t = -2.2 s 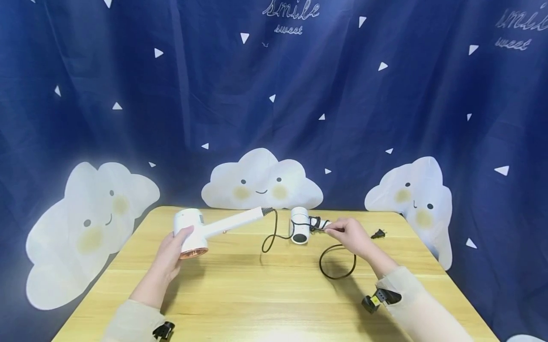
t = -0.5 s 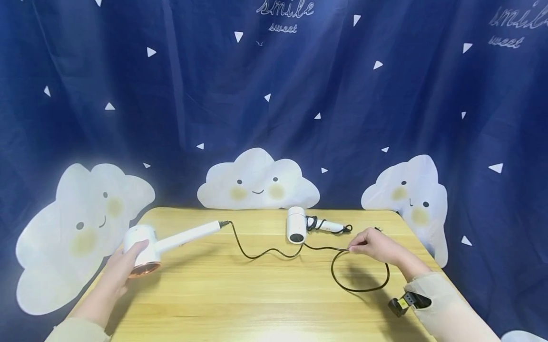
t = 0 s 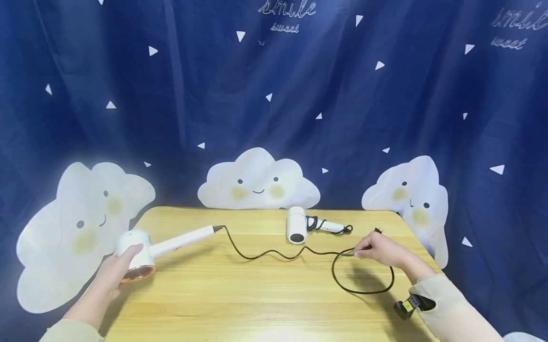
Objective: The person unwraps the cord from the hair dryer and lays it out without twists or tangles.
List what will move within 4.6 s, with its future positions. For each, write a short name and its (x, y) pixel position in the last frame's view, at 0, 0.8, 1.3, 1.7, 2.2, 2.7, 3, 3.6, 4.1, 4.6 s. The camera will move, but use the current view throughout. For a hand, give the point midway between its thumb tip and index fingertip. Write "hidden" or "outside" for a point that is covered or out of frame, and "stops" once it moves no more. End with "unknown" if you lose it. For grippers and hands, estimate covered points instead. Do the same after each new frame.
large white hair dryer with copper ring and black cord: (151, 252) (143, 260) (143, 262) stops
left hand: (133, 249) (125, 261) stops
right hand: (353, 258) (355, 268) (355, 273) (354, 278) (353, 280) (355, 279) (356, 275) (351, 269) (346, 260) (345, 259)

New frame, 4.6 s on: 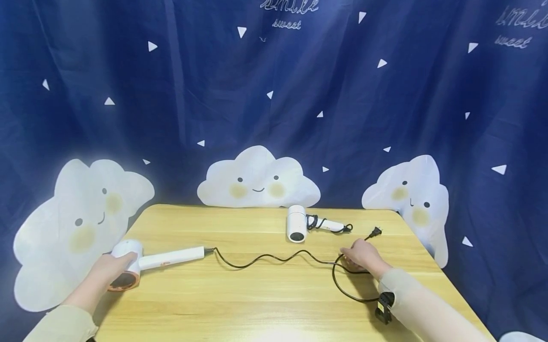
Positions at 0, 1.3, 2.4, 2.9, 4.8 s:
right hand: (345, 258) (364, 250) (382, 233) (391, 225) (400, 234)

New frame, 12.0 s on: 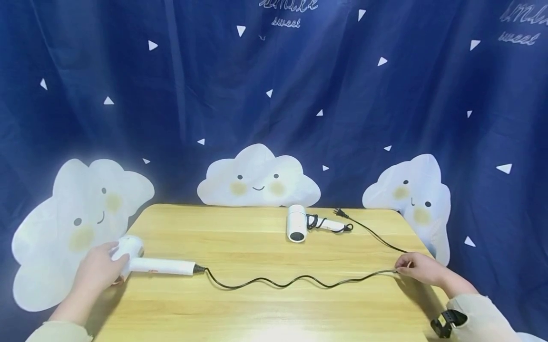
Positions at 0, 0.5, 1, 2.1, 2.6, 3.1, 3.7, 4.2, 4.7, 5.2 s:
left hand: (116, 249) (129, 244) (157, 240) (220, 231) (244, 230) (259, 228) (275, 223) (284, 221) (291, 222) (294, 222)
right hand: (397, 272) (392, 261) (385, 248) (358, 231) (351, 227) (342, 223) (332, 216) (327, 216) (326, 217) (323, 219)

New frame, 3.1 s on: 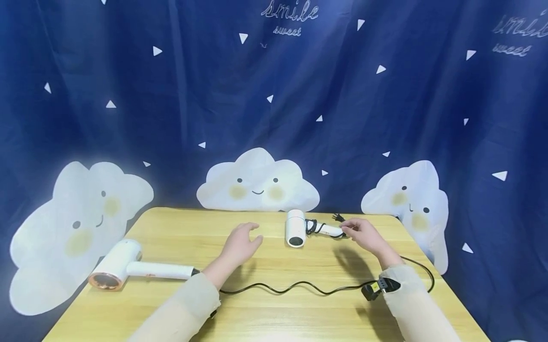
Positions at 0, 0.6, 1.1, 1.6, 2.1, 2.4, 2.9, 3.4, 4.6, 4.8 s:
small white hair dryer with black cord around its handle: (302, 227) (302, 227) (302, 227) (302, 227) (303, 226) (303, 226) (303, 226) (301, 231) (293, 230) (291, 230)
left hand: (258, 232) (274, 227) (284, 225) (290, 226) (293, 227) (295, 228) (293, 231) (288, 234) (279, 234) (279, 234)
right hand: (341, 228) (331, 221) (326, 221) (325, 222) (322, 224) (320, 227) (317, 235) (314, 241) (309, 242) (309, 242)

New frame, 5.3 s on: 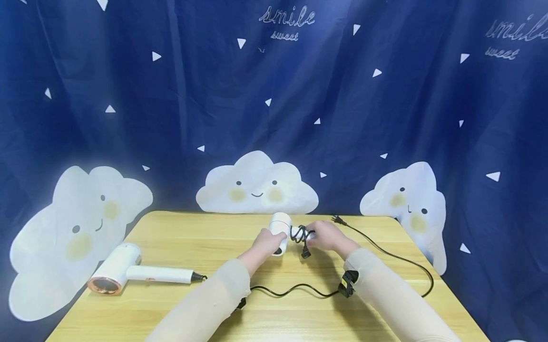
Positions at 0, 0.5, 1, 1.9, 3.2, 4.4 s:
small white hair dryer with black cord around its handle: (288, 232) (282, 232) (278, 234) (272, 233) (267, 229) (263, 231)
left hand: (276, 236) (269, 237) (266, 239) (261, 237) (257, 234) (253, 235)
right hand: (307, 243) (301, 244) (297, 244) (291, 240) (280, 230) (282, 229)

